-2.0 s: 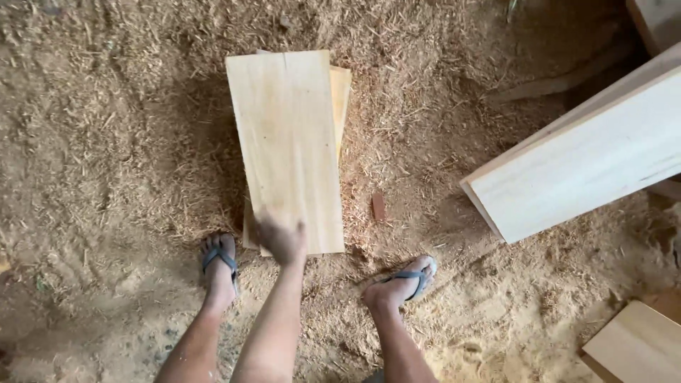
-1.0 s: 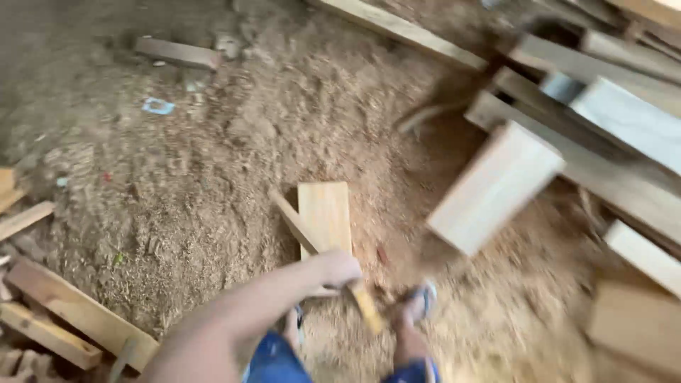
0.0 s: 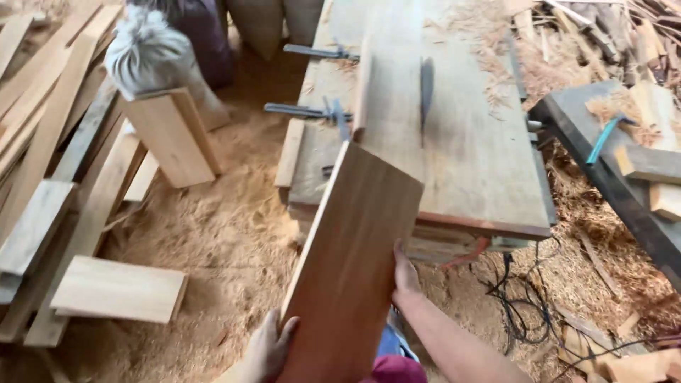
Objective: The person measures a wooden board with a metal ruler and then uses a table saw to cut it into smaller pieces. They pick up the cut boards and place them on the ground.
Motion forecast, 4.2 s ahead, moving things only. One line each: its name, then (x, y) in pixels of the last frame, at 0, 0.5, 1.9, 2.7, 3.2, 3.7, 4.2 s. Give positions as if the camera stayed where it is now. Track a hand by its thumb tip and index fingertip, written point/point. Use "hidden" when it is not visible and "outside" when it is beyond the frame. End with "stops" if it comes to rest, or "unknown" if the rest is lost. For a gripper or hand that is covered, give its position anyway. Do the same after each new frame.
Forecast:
wide light wooden board: (349, 266) (389, 274) (367, 239) (365, 213) (363, 209) stops
left hand: (293, 321)/(282, 318) (343, 315)/(332, 296) (322, 283)/(314, 272) (323, 256)/(315, 246) (322, 253)/(314, 243) stops
right hand: (399, 240)/(383, 246) (421, 258)/(427, 247) (394, 227)/(409, 216) (385, 202)/(404, 194) (384, 199)/(403, 190) (386, 200)/(404, 190) (385, 197)/(400, 186)

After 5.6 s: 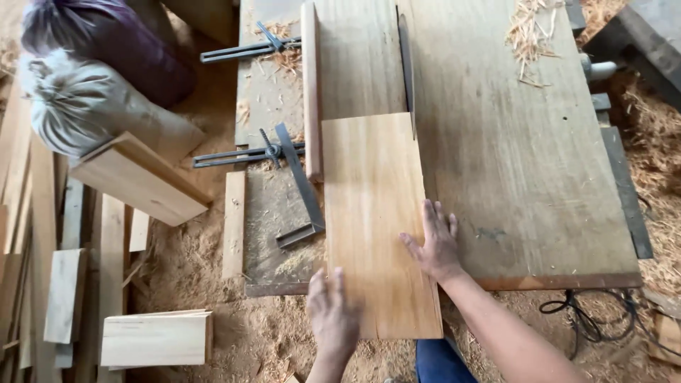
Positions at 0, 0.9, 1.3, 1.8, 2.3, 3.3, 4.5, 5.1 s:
wide light wooden board: (378, 223) (380, 193) (381, 184) (378, 180) (379, 159) (378, 135) (384, 94) (387, 78)
left hand: (347, 291)/(324, 264) (399, 311)/(391, 250) (392, 301)/(389, 241) (396, 296)/(389, 233) (403, 272)/(391, 211) (383, 231)/(386, 181) (395, 199)/(399, 144) (392, 182)/(396, 127)
right hand: (402, 234)/(429, 200) (402, 207)/(429, 175) (402, 199)/(428, 168) (412, 247)/(434, 217) (414, 224)/(436, 193) (419, 233)/(430, 206) (487, 180)/(502, 162) (490, 181)/(505, 163)

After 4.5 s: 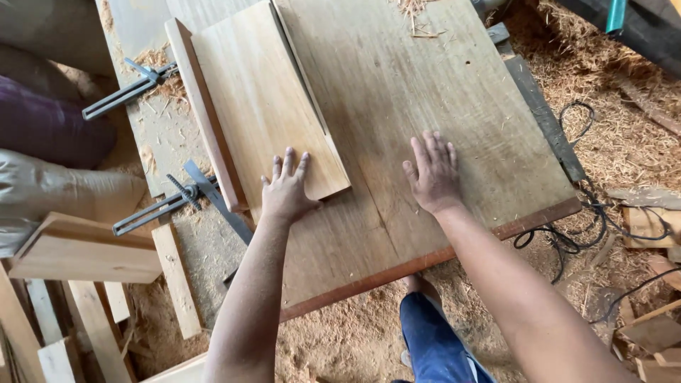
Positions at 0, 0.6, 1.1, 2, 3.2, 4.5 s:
wide light wooden board: (266, 110) (265, 90) (259, 85) (255, 82) (248, 44) outside
thin wooden strip: hidden hidden hidden hidden outside (406, 0)
left hand: (321, 212)/(305, 155) (314, 195)/(298, 137) (310, 183)/(294, 126) (309, 173)/(291, 118) (300, 147)/(286, 92) (173, 51)/(176, 19)
right hand: (406, 163)/(416, 137) (409, 161)/(419, 137) (409, 164)/(418, 140) (409, 166)/(418, 143) (418, 75)/(412, 54) (446, 73)/(443, 56)

